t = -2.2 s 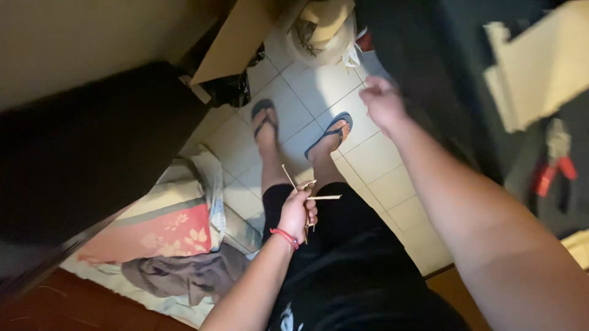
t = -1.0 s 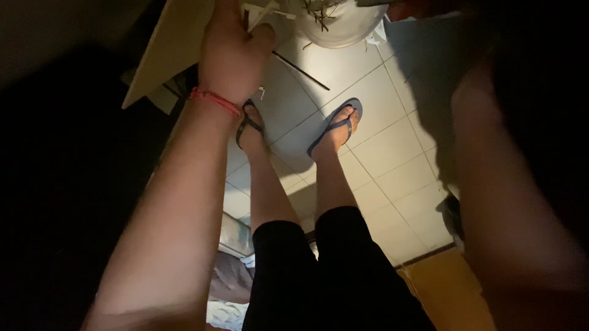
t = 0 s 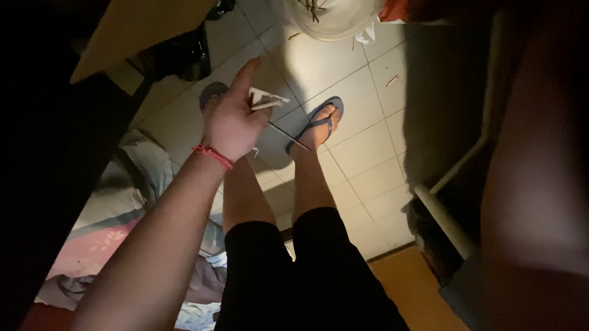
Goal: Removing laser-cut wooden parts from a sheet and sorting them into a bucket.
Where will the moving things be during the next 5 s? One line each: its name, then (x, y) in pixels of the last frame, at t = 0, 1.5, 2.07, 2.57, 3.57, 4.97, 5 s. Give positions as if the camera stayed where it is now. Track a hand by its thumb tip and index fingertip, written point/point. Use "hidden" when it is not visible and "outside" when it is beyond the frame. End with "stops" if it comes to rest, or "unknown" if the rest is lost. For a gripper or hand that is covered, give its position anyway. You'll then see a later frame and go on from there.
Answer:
clear plastic bucket: (331, 15) (331, 15) (331, 15) (339, 33) outside outside outside
bunch of thin wood scraps: (267, 106) (309, 77) hidden hidden hidden hidden hidden
left hand: (263, 108)/(259, 59) (319, 53)/(301, 26) (249, 145)/(254, 138) (234, 219)/(234, 207) outside unknown
right hand: (458, 23)/outside (408, 35)/(414, 38) (368, 32)/(363, 31) (364, 73)/(364, 77) outside outside outside

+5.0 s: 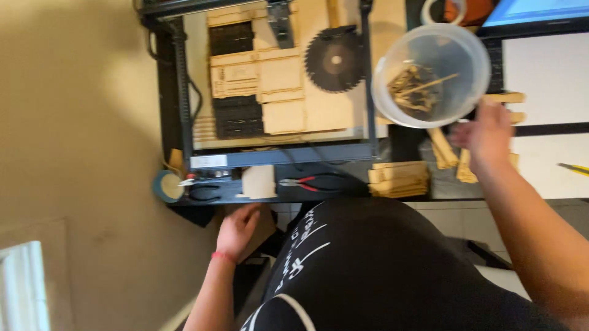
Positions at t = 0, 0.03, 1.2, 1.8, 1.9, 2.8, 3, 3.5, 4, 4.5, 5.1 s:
engraved wooden panel with rows of holes: (235, 75) (235, 75) (235, 75) (234, 79) (237, 82) (223, 69) (221, 64) (263, 97) (416, 181) (404, 179) (406, 169)
left hand: (257, 215)/(260, 205) (250, 206)/(254, 197) (221, 80)/(215, 75) (219, 76)/(217, 73) (221, 77)/(222, 75) (198, 67)/(205, 66) (191, 61)/(203, 63) (231, 84)/(245, 88) (233, 97)/(245, 97) (236, 119)/(237, 114) (272, 124)/(261, 109)
right hand: (488, 103)/(480, 108) (491, 107)/(483, 112) (264, 100)/(257, 82) (269, 102)/(262, 85) (268, 102)/(262, 84) (272, 97)/(265, 86) (269, 97)/(262, 84) (287, 106)/(285, 101) (442, 192)/(437, 188) (426, 184)/(425, 182) (316, 133)/(316, 111)

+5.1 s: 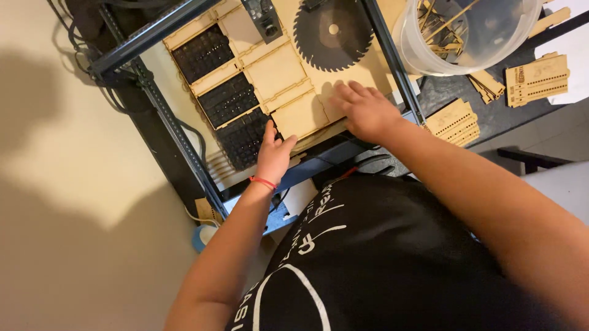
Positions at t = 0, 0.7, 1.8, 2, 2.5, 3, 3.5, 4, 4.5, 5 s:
plain tabbed wooden panel: (300, 116) (300, 116) (305, 119) (301, 115) (300, 121) (298, 116) (268, 120) (320, 118) (336, 146) (345, 139)
thin wood sliver: hidden hidden hidden hidden hidden hidden hidden (355, 112) (371, 150) (380, 131)
thin wood sliver: hidden hidden hidden hidden hidden hidden hidden (288, 110) (304, 130) (316, 140)
left hand: (295, 136)/(272, 122) (289, 129)/(268, 117) (297, 127)/(290, 122) (299, 122)/(290, 115) (296, 129)/(291, 132) (288, 127)/(285, 123) (256, 129)/(254, 123) (310, 136)/(310, 125) (325, 160)/(332, 149) (336, 164)/(330, 155)
right hand: (346, 125)/(335, 99) (337, 118)/(338, 101) (334, 109)/(338, 101) (333, 108)/(338, 102) (336, 113)/(338, 102) (336, 107)/(338, 102) (335, 113)/(334, 101) (337, 135)/(337, 131) (355, 167)/(366, 167) (360, 143)/(372, 149)

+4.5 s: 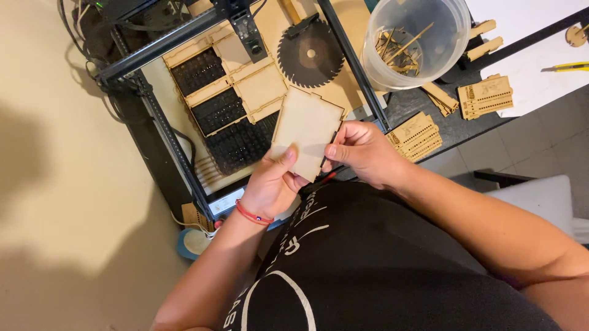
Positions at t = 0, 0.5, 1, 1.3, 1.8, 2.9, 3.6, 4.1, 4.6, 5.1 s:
plain tabbed wooden panel: (306, 131) (315, 130) (300, 114) (329, 112) (343, 140) (507, 112) (448, 143) (407, 125) stops
thin wood sliver: (335, 136) (344, 123) (421, 31) hidden hidden hidden hidden hidden hidden hidden
thin wood sliver: (279, 120) (290, 130) (273, 106) (302, 105) (317, 137) (384, 90) hidden hidden hidden hidden
left hand: (297, 145)/(303, 138) (307, 150)/(303, 144) (293, 133)/(292, 119) (318, 134)/(318, 123) (319, 148)/(318, 150) (385, 105)/(385, 97) (392, 181)/(384, 172) (311, 190)/(306, 183) (264, 129)/(260, 115) (269, 116)/(272, 100)
right hand: (322, 151)/(332, 152) (328, 134)/(338, 140) (411, 37)/(445, 20) (332, 128)/(333, 114) (343, 149)/(338, 131) (494, 120)/(494, 112) (441, 154)/(435, 152) (432, 158)/(431, 162) (337, 127)/(332, 112) (323, 126)/(318, 104)

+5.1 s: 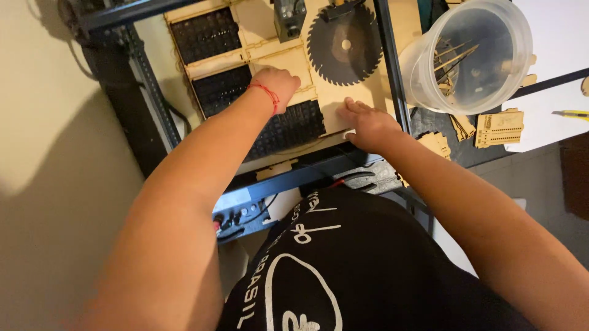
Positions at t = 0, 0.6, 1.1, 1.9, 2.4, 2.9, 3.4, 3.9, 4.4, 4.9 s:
narrow wooden strip: (303, 95) (302, 98) (308, 116) (342, 145) (400, 134) (459, 112) (463, 118) (450, 116) (453, 119) (431, 131)
left hand: (282, 108)/(288, 89) (278, 105)/(284, 96) (286, 122)/(299, 111) (310, 147)/(312, 133) (330, 128)/(336, 118) (329, 151)/(335, 137) (330, 150)/(334, 136) (328, 150)/(331, 136) (327, 150)/(331, 135) (417, 134)/(421, 105)
right hand: (346, 137)/(343, 109) (349, 135)/(340, 114) (341, 127)/(338, 110) (367, 154)/(365, 152) (419, 156)/(415, 158) (455, 140)/(453, 147) (448, 144)/(444, 152) (440, 146)/(436, 151) (446, 147)/(440, 153) (430, 159)/(429, 159)

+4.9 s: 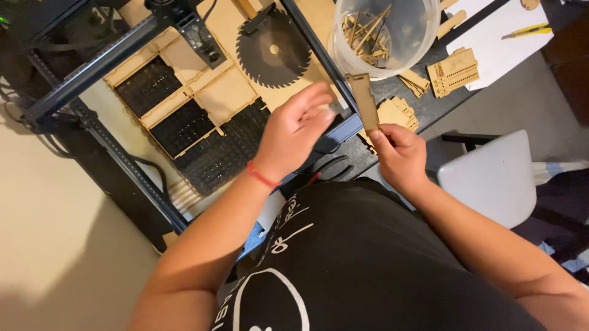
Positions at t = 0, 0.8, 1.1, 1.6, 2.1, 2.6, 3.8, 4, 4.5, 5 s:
narrow wooden strip: (365, 104) (397, 81) (426, 52) (406, 137) (397, 132) (397, 132) hidden hidden hidden hidden
thin notched wooden offcut: (196, 143) (196, 143) (196, 143) (196, 143) (196, 143) (196, 143) (196, 143) (196, 143) (196, 143) (173, 146)
left hand: (330, 115)/(327, 88) (405, 40)/(410, 47) (323, 45)/(322, 44) (311, 123)/(305, 118) (305, 103)/(304, 101) (379, 31)/(380, 28) (223, 139)/(205, 120) (221, 137)/(206, 118) (217, 131)/(206, 117) (214, 124)/(210, 123)
right hand: (373, 130)/(372, 131) (398, 117)/(393, 128) (433, 91)/(431, 100) (439, 124)/(434, 127) (450, 110)/(438, 97) (460, 137)/(448, 130) (296, 131)/(286, 114) (291, 123)/(280, 106) (280, 107)/(257, 93) (280, 108)/(259, 93)

